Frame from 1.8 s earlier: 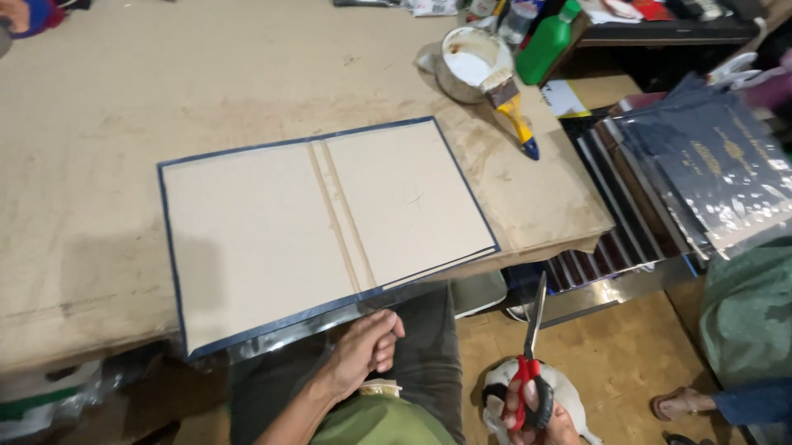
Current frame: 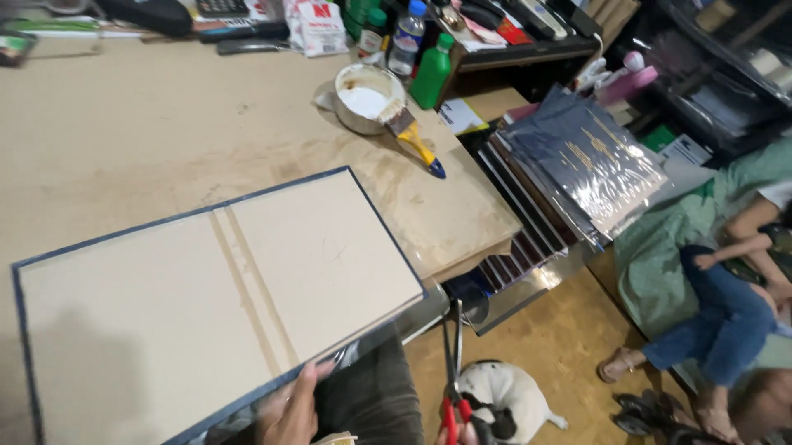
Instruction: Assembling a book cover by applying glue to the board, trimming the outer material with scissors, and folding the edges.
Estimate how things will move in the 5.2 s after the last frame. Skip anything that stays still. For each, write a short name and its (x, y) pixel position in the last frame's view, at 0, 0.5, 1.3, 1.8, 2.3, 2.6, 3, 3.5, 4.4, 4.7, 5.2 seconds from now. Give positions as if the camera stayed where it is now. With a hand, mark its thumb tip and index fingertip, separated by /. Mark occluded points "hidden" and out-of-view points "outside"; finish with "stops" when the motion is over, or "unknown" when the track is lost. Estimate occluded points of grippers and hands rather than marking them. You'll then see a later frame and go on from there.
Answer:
red and black scissors: hidden (440, 390) (430, 389) (426, 391) (490, 387) (514, 385) (462, 206) (452, 211) stops
left hand: (314, 365)/(335, 368) (417, 320)/(418, 317) (422, 322)/(424, 340) (424, 326)/(420, 328) (455, 319)/(448, 336) (446, 350)/(434, 366) (377, 405)/(379, 413) (225, 367)/(253, 417) (218, 406)/(262, 349) (286, 396)/(302, 359) (293, 441)/(301, 443)

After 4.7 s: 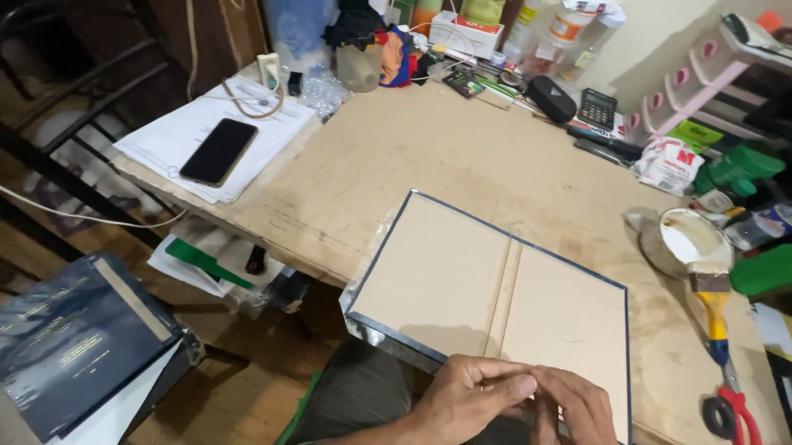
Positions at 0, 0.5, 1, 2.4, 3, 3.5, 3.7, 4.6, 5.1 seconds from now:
navy-edged book cover board: (497, 307) (497, 307) (497, 307) (497, 307) (497, 310) (500, 269) (501, 266) (502, 279) (496, 272)
left hand: (529, 384)/(543, 374) (523, 414)/(521, 422) (521, 406)/(527, 412) (337, 188)/(322, 190) (362, 295)/(347, 289) (377, 253)/(362, 240) (379, 251)/(365, 239) (372, 260)/(361, 249) (374, 254)/(362, 246)
right hand: (544, 382)/(534, 373) (526, 433)/(527, 394) (520, 407)/(517, 391) outside outside/(650, 440) (631, 377)/(645, 376) (631, 376)/(646, 375) (655, 407)/(656, 407) (633, 380)/(646, 380)

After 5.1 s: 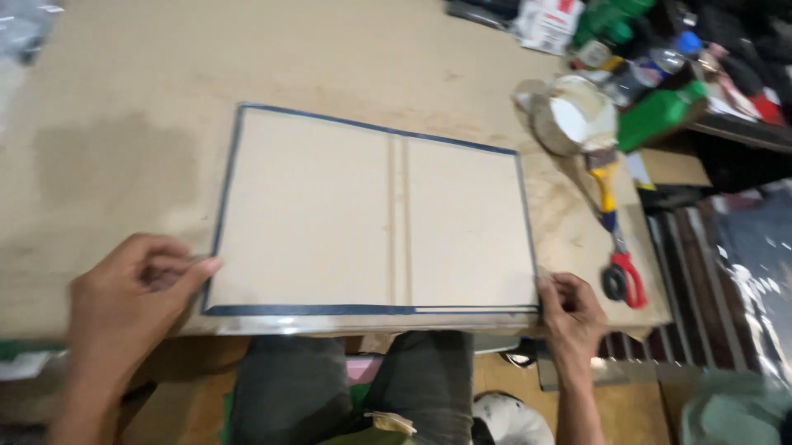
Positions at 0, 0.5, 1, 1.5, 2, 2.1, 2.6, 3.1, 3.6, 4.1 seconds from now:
yellow and blue glue brush: (604, 180) (604, 180) (602, 167) (551, 351) (555, 395) (538, 351) (701, 129) (634, 88) (649, 98) (673, 120)
left hand: (213, 262)/(189, 257) (212, 265)/(180, 257) (367, 286)/(367, 254) (440, 304)/(423, 258) (439, 304)/(418, 258) (440, 305)/(422, 258) (437, 290)/(423, 252) (501, 178)/(503, 157) (553, 84)/(547, 94) (542, 89)/(542, 102)
right hand: (543, 280)/(553, 274) (543, 279)/(549, 272) (626, 166)/(611, 170) (532, 374)/(533, 368) (548, 365)/(537, 356) (542, 375)/(538, 361) (691, 123)/(688, 122) (610, 91)/(610, 92) (644, 92)/(639, 94) (648, 114)/(647, 119)

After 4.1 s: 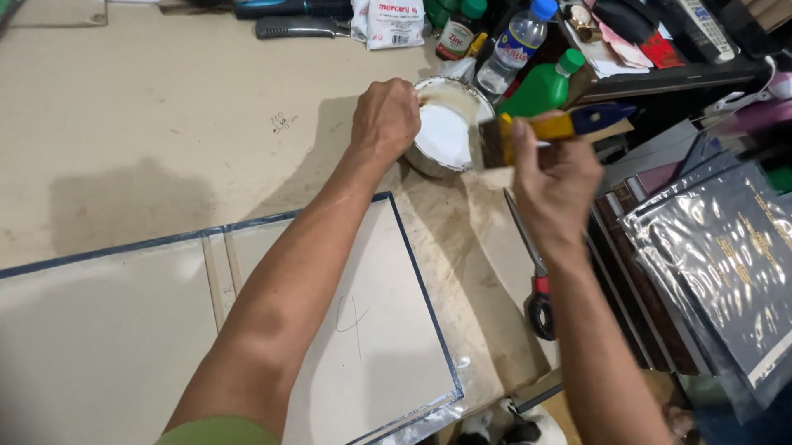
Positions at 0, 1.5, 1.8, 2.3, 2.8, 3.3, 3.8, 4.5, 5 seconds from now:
yellow and blue glue brush: (544, 129) outside outside outside (422, 429) outside outside outside outside
left hand: (404, 103)/(410, 117) (318, 443)/(273, 344) (322, 443)/(281, 343) (300, 441)/(271, 362) (252, 439)/(251, 348) outside/(135, 412) outside/(131, 416) outside/(133, 394) outside/(121, 400)
right hand: (511, 132)/(515, 134) outside outside outside (435, 428)/(425, 406) outside outside outside outside

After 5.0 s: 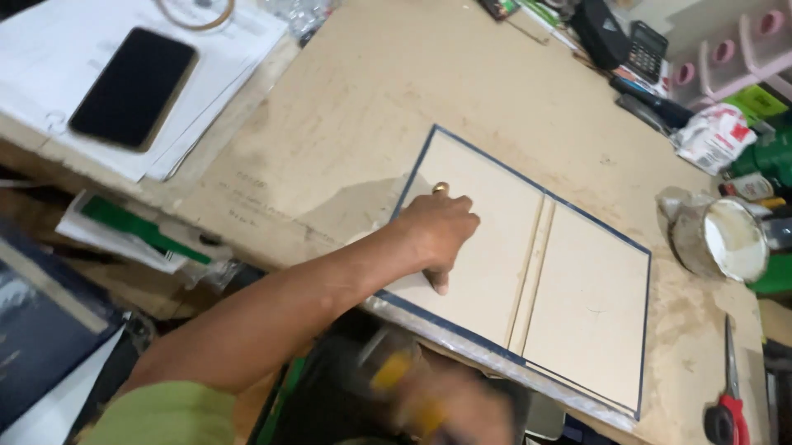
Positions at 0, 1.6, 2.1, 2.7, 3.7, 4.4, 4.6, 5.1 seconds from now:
navy-edged book cover board: (522, 272) (522, 272) (522, 272) (522, 272) (522, 272) (522, 272) (526, 271) (522, 248)
yellow and blue glue brush: (402, 381) (403, 368) (526, 432) outside outside (777, 406) (729, 314) (747, 318)
left hand: (442, 295)/(460, 235) (426, 288)/(456, 225) (507, 317)/(481, 223) (530, 339)/(521, 333) (560, 366)/(543, 313) (514, 398)/(536, 372) (489, 368)/(509, 375) (483, 329)/(506, 337)
right hand: (396, 387)/(394, 371) (407, 397)/(389, 377) outside/(508, 416) outside outside outside/(790, 399) (745, 323)/(737, 317) (743, 359)/(738, 343)

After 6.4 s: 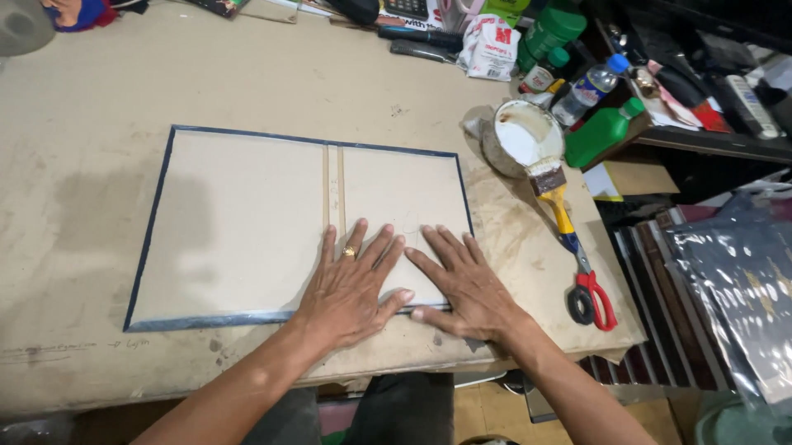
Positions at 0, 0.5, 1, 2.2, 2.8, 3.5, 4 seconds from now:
left hand: (411, 292)/(401, 247) (418, 293)/(405, 244) (423, 271)/(410, 234) (444, 180)/(442, 161) (373, 174)/(359, 144) (320, 153)/(319, 125) (287, 175)/(277, 138)
right hand: (406, 319)/(404, 252) (429, 267)/(416, 246) (461, 303)/(454, 263) (424, 241)/(424, 220) (368, 237)/(374, 211) (327, 259)/(333, 223) (267, 262)/(280, 223)

